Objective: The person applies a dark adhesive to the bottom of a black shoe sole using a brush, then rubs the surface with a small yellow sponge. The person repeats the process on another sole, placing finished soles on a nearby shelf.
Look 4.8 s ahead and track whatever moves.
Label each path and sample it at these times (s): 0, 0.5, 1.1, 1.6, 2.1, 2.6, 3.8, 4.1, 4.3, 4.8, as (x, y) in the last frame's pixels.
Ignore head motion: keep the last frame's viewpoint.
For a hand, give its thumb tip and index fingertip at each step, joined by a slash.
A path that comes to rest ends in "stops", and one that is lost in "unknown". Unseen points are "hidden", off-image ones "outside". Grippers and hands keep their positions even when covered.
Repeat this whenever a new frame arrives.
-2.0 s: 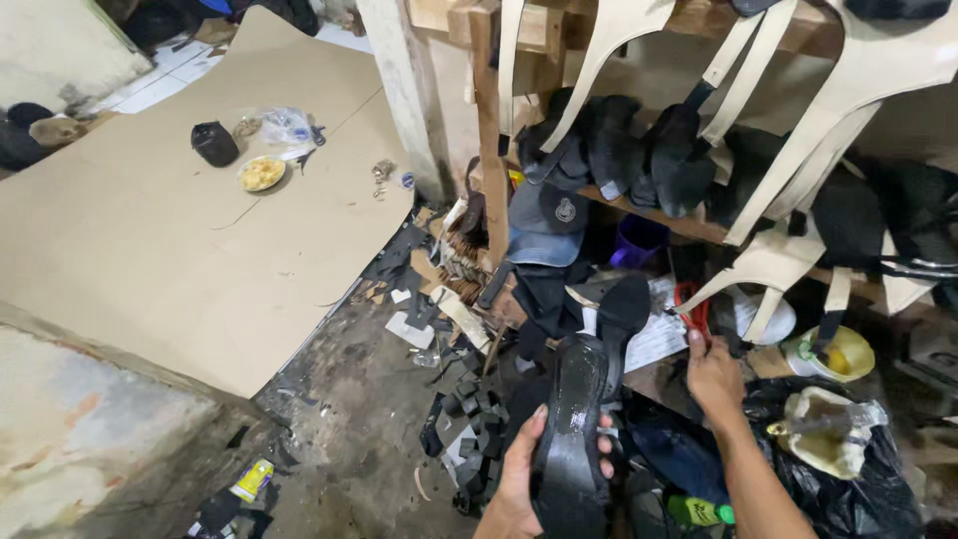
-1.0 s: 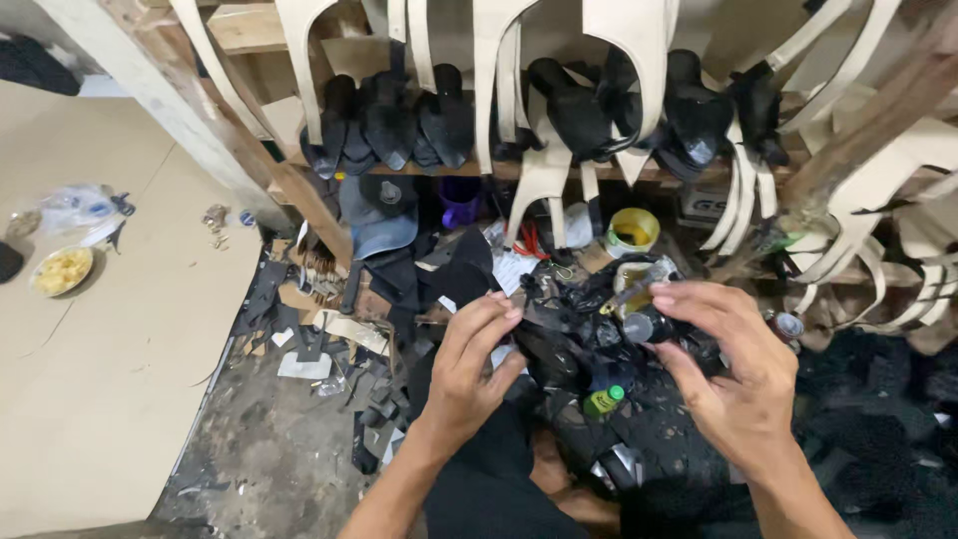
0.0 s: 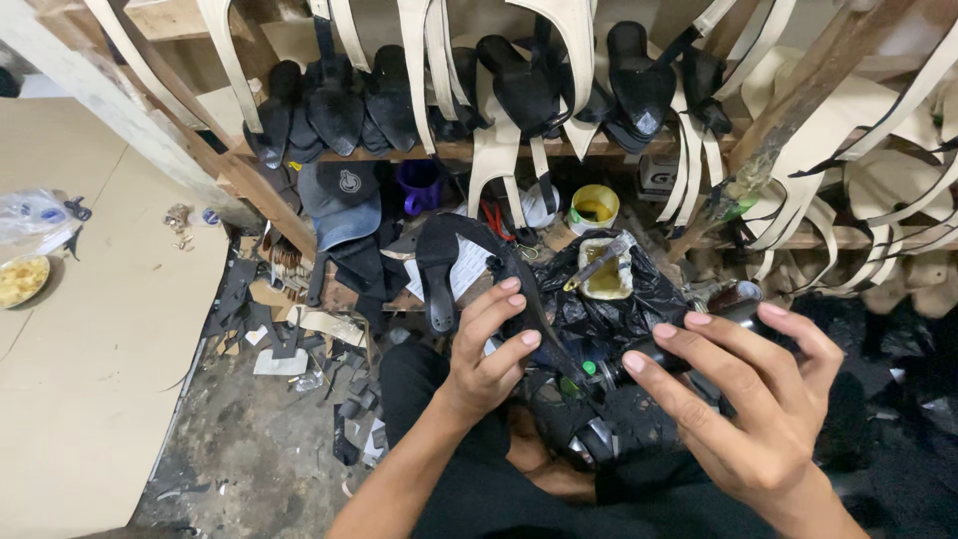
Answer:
black shoe sole: (534, 322) (532, 321) (532, 321) (541, 336) (535, 359) (537, 402) (518, 404) (518, 405) (518, 405) (412, 415)
small dark adhesive bottle: (681, 344) (682, 343) (689, 344) (684, 345) (644, 295) (654, 289) (665, 277) (667, 273) (663, 271) (526, 274)
left hand: (533, 330)/(529, 335) (526, 334)/(525, 336) (523, 332)/(526, 337) (541, 341)/(538, 354) (509, 355)/(523, 309) (501, 397)/(550, 367) (486, 400)/(544, 389) (486, 400)/(545, 390) (481, 396)/(542, 385) (367, 406)/(420, 378)
right hand: (660, 378)/(634, 359) (647, 379)/(627, 361) (652, 380)/(629, 364) (655, 379)/(629, 363) (647, 317)/(664, 276) (646, 303)/(637, 275) (646, 313)/(611, 286) (630, 308)/(607, 283) (631, 308)/(609, 282) (517, 289)/(525, 259)

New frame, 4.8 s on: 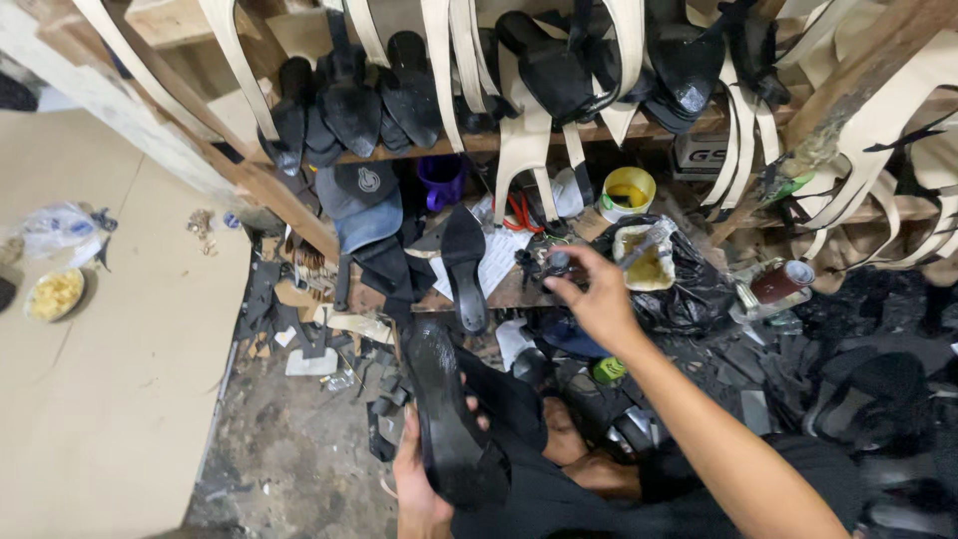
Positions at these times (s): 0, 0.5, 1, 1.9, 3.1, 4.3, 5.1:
black shoe sole: (449, 419) (425, 429) (422, 423) (439, 390) (686, 134) (780, 60) (779, 68)
small dark adhesive bottle: (560, 268) (515, 274) (513, 272) (526, 271) (526, 271) (526, 271) hidden
small yellow sponge: hidden hidden hidden hidden (734, 171) (745, 137) (745, 152)
left hand: (403, 413)/(454, 381) (382, 422)/(425, 392) (381, 413)/(423, 386) (404, 387)/(439, 360) (682, 150)/(686, 120) (849, 41)/(826, 25) (855, 43)/(836, 25)
right hand: (549, 283)/(556, 251) (504, 283)/(514, 252) (497, 291)/(520, 246) (758, 152)/(789, 182) (713, 209)/(731, 207) (728, 137)/(739, 167) (736, 152)/(720, 172)

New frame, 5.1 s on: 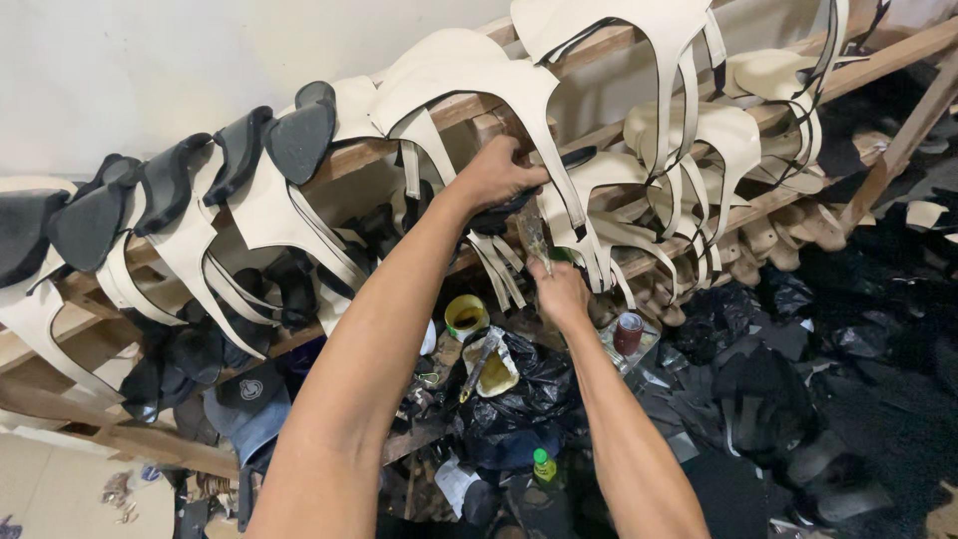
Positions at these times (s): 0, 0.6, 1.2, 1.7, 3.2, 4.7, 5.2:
black shoe sole: (516, 199) (515, 201) (520, 199) (521, 203) (540, 202) (536, 218) (515, 381)
small yellow sponge: (540, 252) (542, 257) (548, 264) (553, 277) (576, 307) (667, 466) (675, 445)
left hand: (545, 174)/(537, 164) (543, 175)/(521, 166) (545, 174)/(523, 168) (552, 174)/(530, 165) (574, 171)/(549, 162) (576, 179)/(572, 162) (519, 340)/(535, 315)
right hand: (529, 256)/(534, 271) (534, 263)/(539, 278) (542, 276)/(544, 291) (551, 288)/(550, 305) (571, 318)/(568, 342) (664, 478)/(649, 489) (684, 450)/(657, 427)

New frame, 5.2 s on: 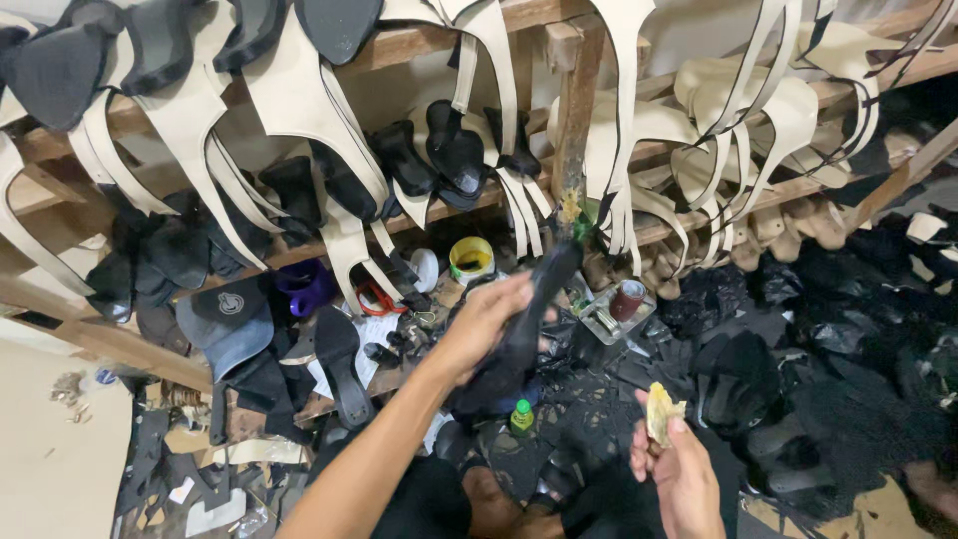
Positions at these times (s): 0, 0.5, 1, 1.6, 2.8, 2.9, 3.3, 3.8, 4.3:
black shoe sole: (519, 332) (492, 460) (485, 471) (484, 478) (494, 478) (492, 474) (500, 483) stops
small yellow sponge: (660, 413) (599, 397) (558, 385) (523, 398) (550, 404) (558, 396) (571, 393) (595, 413) (576, 410)
left hand: (532, 291)/(548, 268) (458, 451)/(504, 408) (450, 442)/(502, 398) (448, 448)/(502, 399) (456, 444)/(504, 390) (456, 443)/(506, 393) (459, 452)/(512, 402) (464, 454)/(523, 409) (463, 446)/(523, 401)
right hand: (671, 419)/(644, 394) (593, 422)/(597, 355) (575, 408)/(565, 368) (561, 413)/(551, 379) (572, 408)/(566, 376) (582, 402)/(576, 370) (588, 412)/(581, 384) (587, 420)/(590, 391) (583, 418)/(590, 388)

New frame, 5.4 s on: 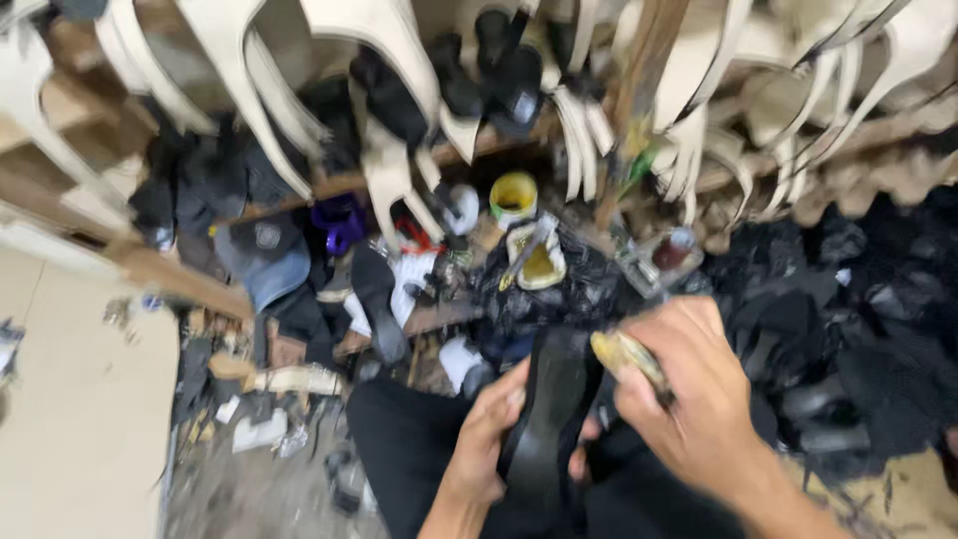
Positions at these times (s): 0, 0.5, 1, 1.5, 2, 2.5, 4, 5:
small yellow sponge: (630, 364) (678, 367) (609, 354) (678, 371) (646, 353) (632, 348) (618, 345) (607, 349)
left hand: (515, 391)/(570, 354) (515, 393)/(572, 350) (520, 390)/(577, 351) (512, 397)/(565, 350) (522, 396)/(577, 355) (518, 390)/(572, 343) (519, 385)/(566, 334) (517, 382)/(564, 331)

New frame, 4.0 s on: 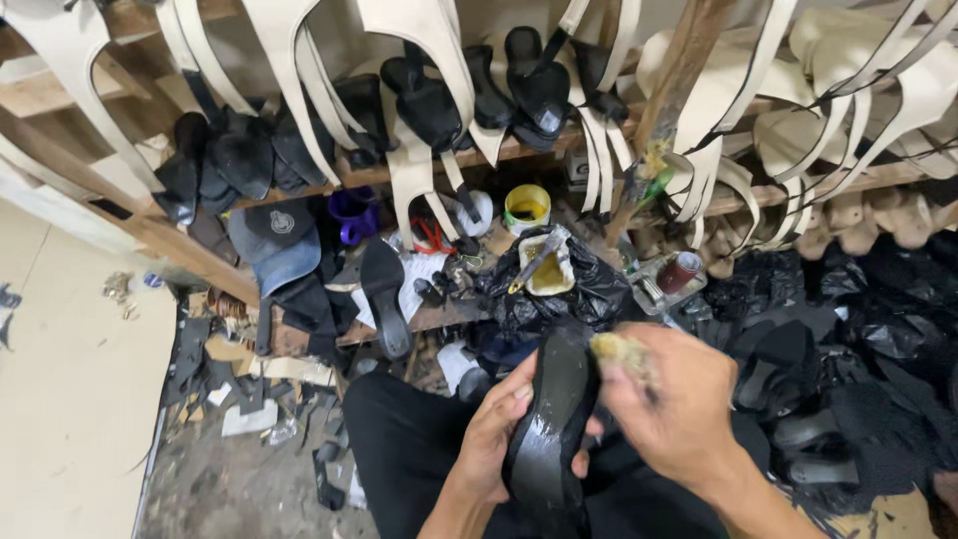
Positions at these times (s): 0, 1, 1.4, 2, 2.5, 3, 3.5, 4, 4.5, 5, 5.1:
black shoe sole: (551, 428) (549, 413) (555, 427) (550, 420) (542, 420) (541, 417) (538, 410) (551, 423) (555, 429) (555, 407) (557, 408)
small yellow sponge: (624, 356) (613, 360) (624, 350) (646, 346) (683, 303) (633, 356) (651, 359) (661, 355) (617, 345) (667, 342) (621, 350)
left hand: (523, 387)/(571, 342) (522, 385)/(570, 339) (526, 391)/(569, 341) (521, 389)/(560, 338) (515, 386)/(556, 336) (510, 387)/(555, 339) (507, 384)/(549, 331) (515, 393)/(557, 332) (525, 394)/(563, 331) (528, 400)/(556, 350) (533, 405)/(557, 354)
right hand: (622, 367)/(631, 340) (622, 367)/(632, 342) (622, 354)/(629, 325) (619, 356)/(622, 329) (659, 318)/(653, 297) (623, 361)/(625, 335) (645, 365)/(627, 339) (633, 355)/(633, 330) (625, 351)/(628, 326) (654, 348)/(652, 325) (639, 356)/(640, 332)

